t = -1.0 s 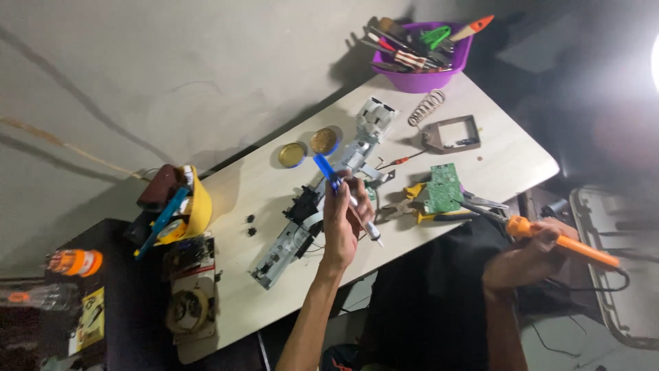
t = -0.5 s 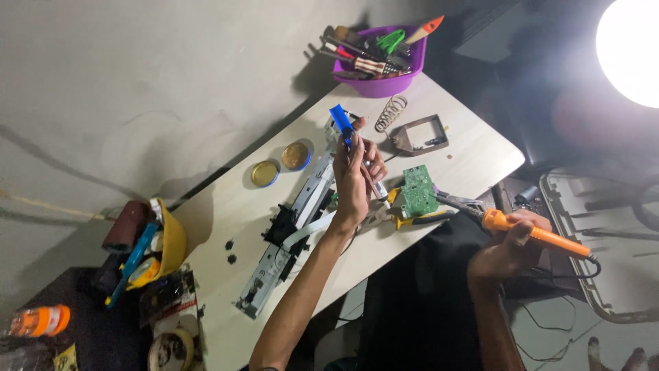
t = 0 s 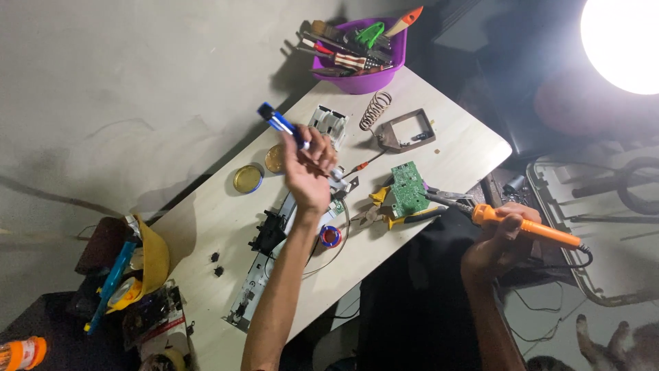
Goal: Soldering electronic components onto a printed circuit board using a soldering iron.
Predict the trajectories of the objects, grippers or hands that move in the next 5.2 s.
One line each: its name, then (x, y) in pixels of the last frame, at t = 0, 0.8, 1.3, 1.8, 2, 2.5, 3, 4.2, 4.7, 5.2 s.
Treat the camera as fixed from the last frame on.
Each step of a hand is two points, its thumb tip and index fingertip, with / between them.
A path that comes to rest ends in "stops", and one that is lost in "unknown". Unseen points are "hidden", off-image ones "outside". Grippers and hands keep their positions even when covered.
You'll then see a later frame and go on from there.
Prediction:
blue and silver desoldering pump: (305, 143) (320, 148) (380, 137) (389, 135) (386, 134) stops
orange soldering iron: (501, 217) (500, 217) (501, 213) (501, 203) (497, 202) (496, 201) stops
left hand: (288, 139)/(309, 147) (302, 132)/(319, 132) (380, 120)/(386, 112) (400, 128)/(402, 113) (397, 128)/(395, 111) (396, 128)/(390, 107) (394, 129)/(390, 108) (393, 127)/(394, 118) (392, 129)/(391, 110) (393, 131)/(391, 111)
right hand: (518, 221)/(503, 217) (515, 216)/(508, 208) (519, 212)/(510, 205) (514, 200)/(510, 195) (509, 198)/(506, 192) (506, 198)/(506, 190) (511, 195)/(508, 189) stops

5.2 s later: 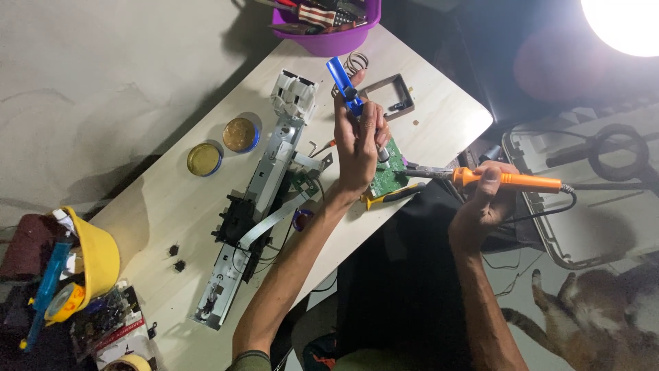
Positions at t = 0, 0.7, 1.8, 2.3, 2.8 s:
right hand: (495, 173)/(489, 167) (494, 173)/(485, 167) (495, 174)/(486, 169) (492, 172)/(484, 167) (491, 172)/(476, 173)

